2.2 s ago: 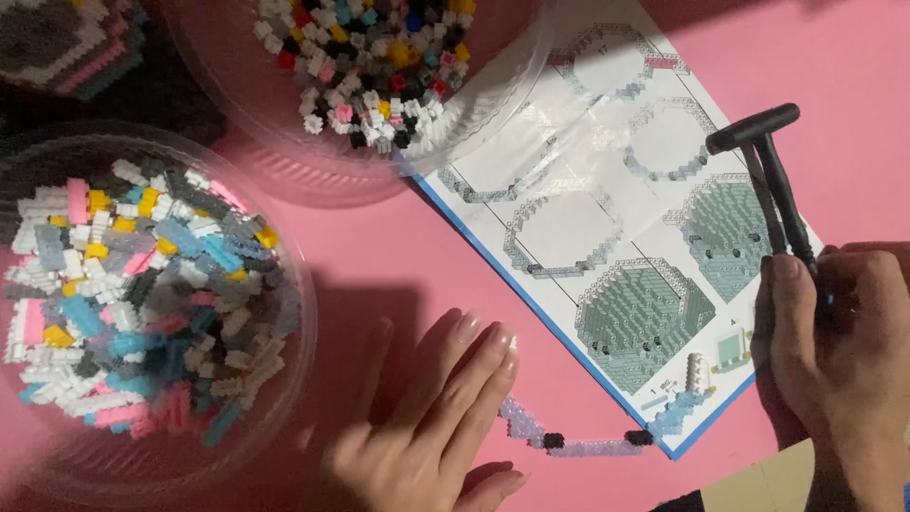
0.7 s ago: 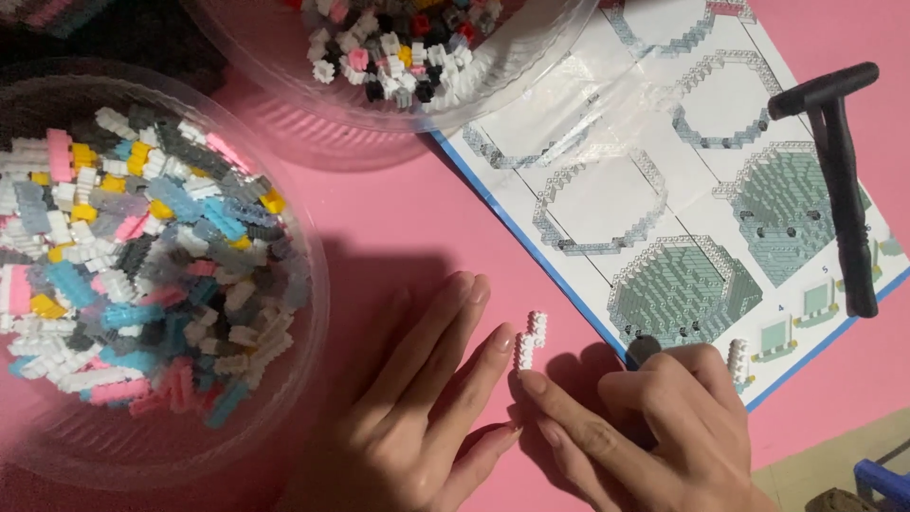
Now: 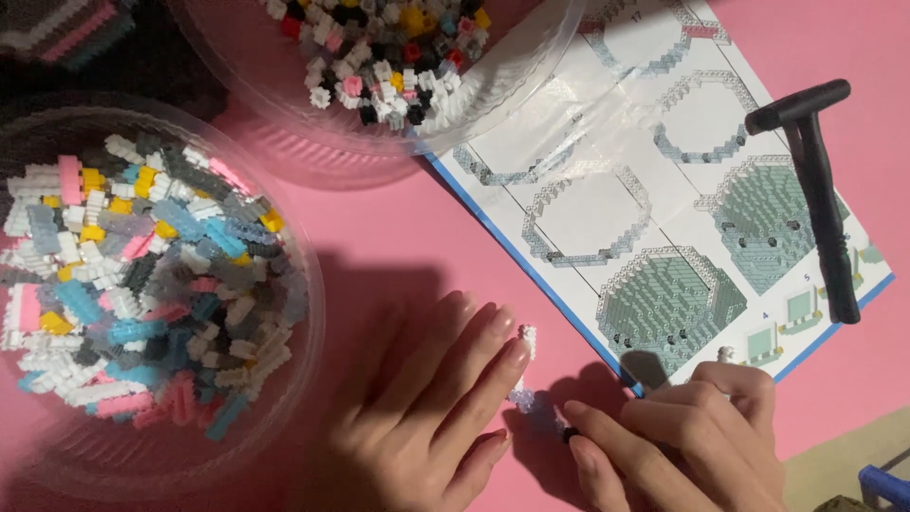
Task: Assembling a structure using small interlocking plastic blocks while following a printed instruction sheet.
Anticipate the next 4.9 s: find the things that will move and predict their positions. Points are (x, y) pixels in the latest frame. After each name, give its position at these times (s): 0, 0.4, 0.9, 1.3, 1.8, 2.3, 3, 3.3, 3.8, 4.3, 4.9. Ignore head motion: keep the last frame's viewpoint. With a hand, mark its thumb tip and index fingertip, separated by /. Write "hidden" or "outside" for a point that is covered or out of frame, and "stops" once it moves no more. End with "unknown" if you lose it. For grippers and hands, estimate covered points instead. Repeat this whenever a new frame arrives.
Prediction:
curved lavender, white and black block assembly: (537, 408) (534, 415) (531, 411) (575, 430) (626, 450) stops
left hand: (505, 421)/(523, 340) (518, 424)/(525, 356) (518, 416)/(524, 350) (523, 380)/(528, 343) (523, 443)/(539, 356) (517, 476)/(558, 441) (518, 473)/(526, 376) (524, 450)/(532, 380) (529, 446)/(541, 384) (533, 450)/(541, 387) (526, 455)/(534, 388)
right hand: (580, 426)/(569, 402) (579, 396)/(576, 389) (565, 410)/(568, 395) (605, 375)/(590, 407) (504, 69)/(485, 49) (440, 71)/(473, 53) (716, 254)/(696, 260) (643, 304)/(622, 294) (645, 319)/(632, 309) (638, 310)/(611, 254) (604, 301)/(596, 267)

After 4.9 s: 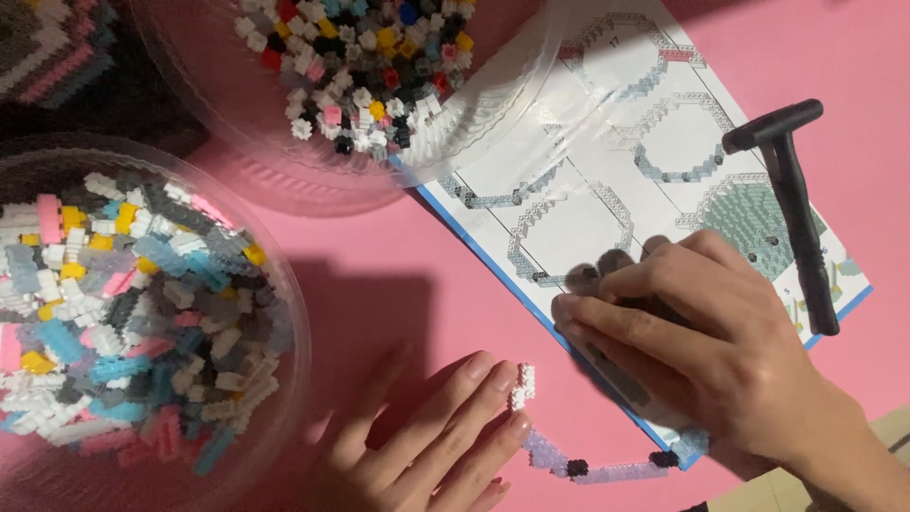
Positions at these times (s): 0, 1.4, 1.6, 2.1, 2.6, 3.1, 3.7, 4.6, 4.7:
small black plastic hammer: (795, 206) (795, 206) (795, 206) (795, 206) (830, 284) (680, 444) (826, 237) (780, 232) (780, 232)
curved lavender, white and black block assembly: (616, 471) (601, 474) (595, 474) (607, 473) (611, 474) (605, 476) stops
left hand: (507, 484)/(516, 414) (502, 475)/(516, 408) (500, 474)/(516, 408) (499, 478)/(514, 412) (501, 485)/(512, 416) (502, 485)/(509, 414) outside/(519, 440) (524, 499)/(530, 387) (521, 493)/(521, 383)
right hand: (581, 329)/(571, 297) (544, 379)/(534, 362) (533, 376)/(534, 367) (621, 365)/(643, 305) (844, 384)/(791, 396) (700, 446)/(690, 415) (858, 301)/(850, 287) (796, 269)/(824, 257) (795, 270)/(824, 256)

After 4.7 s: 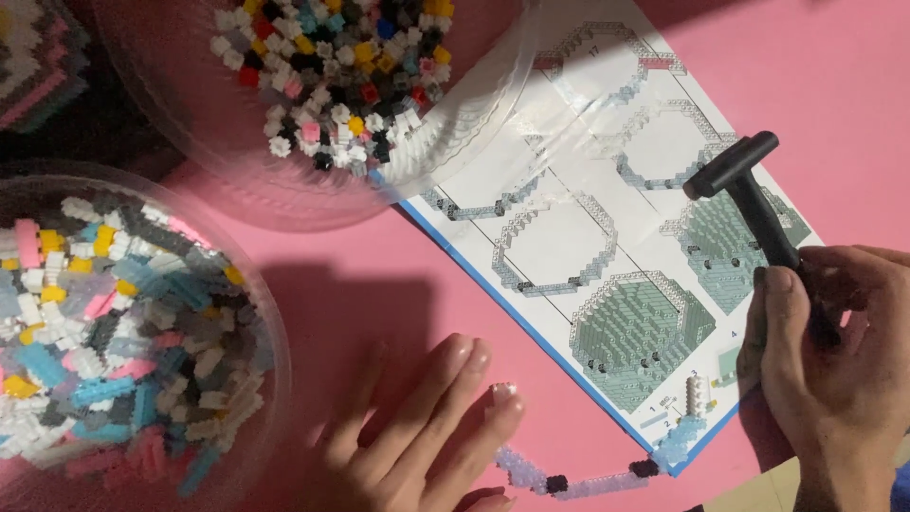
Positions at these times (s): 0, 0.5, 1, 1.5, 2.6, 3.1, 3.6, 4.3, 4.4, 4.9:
small black plastic hammer: (769, 235) (771, 235) (754, 207) stops
left hand: (512, 506)/(512, 393) (509, 485)/(513, 390) (501, 429)/(516, 381) (506, 400)/(511, 381) unknown
right hand: (785, 273)/(813, 259) (780, 274)/(818, 259) (610, 318)/(592, 274) (536, 277)/(523, 223) (524, 267)/(505, 230) (522, 250)/(501, 215) (527, 251)/(507, 218) (529, 247)/(497, 208) (529, 249)/(496, 209) (528, 248)/(507, 215)

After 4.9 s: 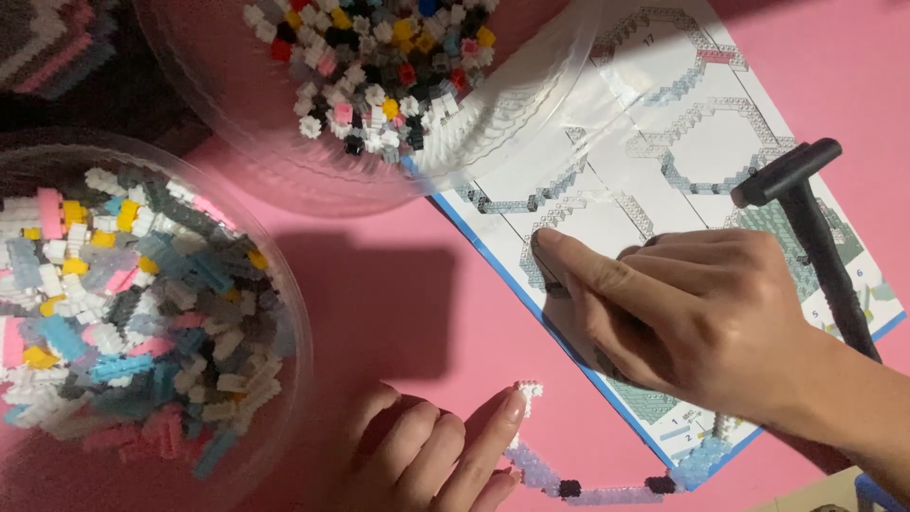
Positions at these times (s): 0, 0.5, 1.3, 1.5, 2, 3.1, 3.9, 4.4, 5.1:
left hand: (509, 468)/(517, 387) (480, 440)/(524, 385) (496, 446)/(517, 385) (502, 452)/(523, 380) (500, 449)/(519, 382) (498, 444)/(518, 381) (498, 444)/(521, 381) (494, 443)/(520, 380) (509, 467)/(511, 393)
right hand: (566, 272)/(547, 236) (571, 274)/(548, 235) (569, 271)/(549, 230) (571, 269)/(551, 228) (558, 273)/(546, 229) (569, 261)/(557, 219) (584, 261)/(566, 214) (595, 253)/(571, 215) (538, 373)/(581, 343)

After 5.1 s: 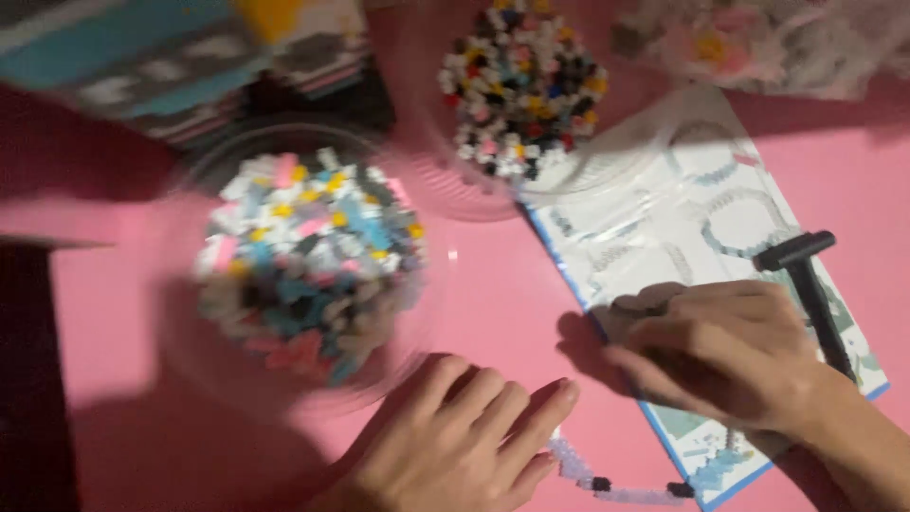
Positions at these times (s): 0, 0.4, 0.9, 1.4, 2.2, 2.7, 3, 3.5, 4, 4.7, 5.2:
curved lavender, white and black block assembly: (637, 496) (637, 496) (637, 496) (637, 496) (637, 496) (637, 496) (637, 496) (637, 496) (637, 496) (656, 457) (652, 456)
short white block: hidden hidden hidden hidden hidden hidden hidden (566, 240) (684, 292) (619, 324) (619, 316)
left hand: (560, 442)/(570, 379) (564, 472)/(556, 398) (536, 448)/(548, 400) (515, 423)/(515, 433) (505, 429)/(515, 415) (512, 425)/(516, 430) (512, 425)/(513, 432) (531, 447)/(540, 391) (566, 448)/(563, 380) (608, 415)/(597, 348) (580, 405)/(574, 343)
right hand: (601, 356)/(637, 336) (446, 320)/(454, 305) (313, 255)/(303, 237) (357, 277)/(357, 300) (292, 213)/(324, 236) (297, 339)/(334, 326) (308, 320)/(360, 326) (585, 249)/(581, 229) (695, 289)/(702, 279) (628, 338)/(629, 316) (630, 327)/(618, 297)

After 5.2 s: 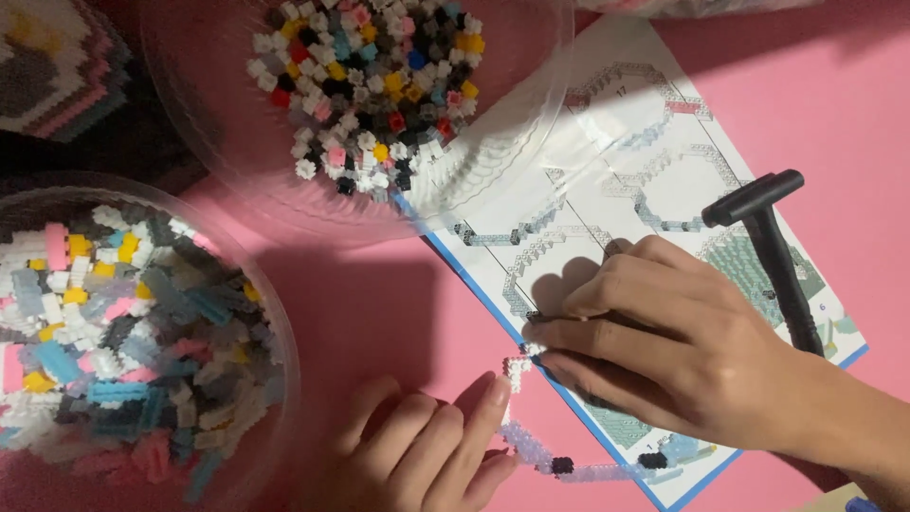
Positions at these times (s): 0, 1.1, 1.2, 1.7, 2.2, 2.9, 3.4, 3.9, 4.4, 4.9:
short white block: (533, 348) (542, 350) (547, 350) (538, 358) (533, 356) (529, 359) (529, 359) (524, 361) (516, 369) (514, 375)
left hand: (510, 443)/(494, 374) (501, 434)/(513, 385) (503, 435)/(514, 378) (500, 437)/(512, 385) (501, 444)/(510, 387) (504, 439)/(514, 392) (507, 440)/(515, 389) (501, 433)/(514, 388) (496, 433)/(502, 399) (494, 443)/(507, 389)
right hand: (547, 359)/(529, 325) (550, 358)/(539, 303) (564, 366)/(541, 321) (556, 376)/(549, 350) (555, 364)/(551, 348) (543, 365)/(545, 356) (545, 369)/(537, 348) (532, 376)/(534, 345) (510, 387)/(532, 354) (517, 357)/(559, 361)

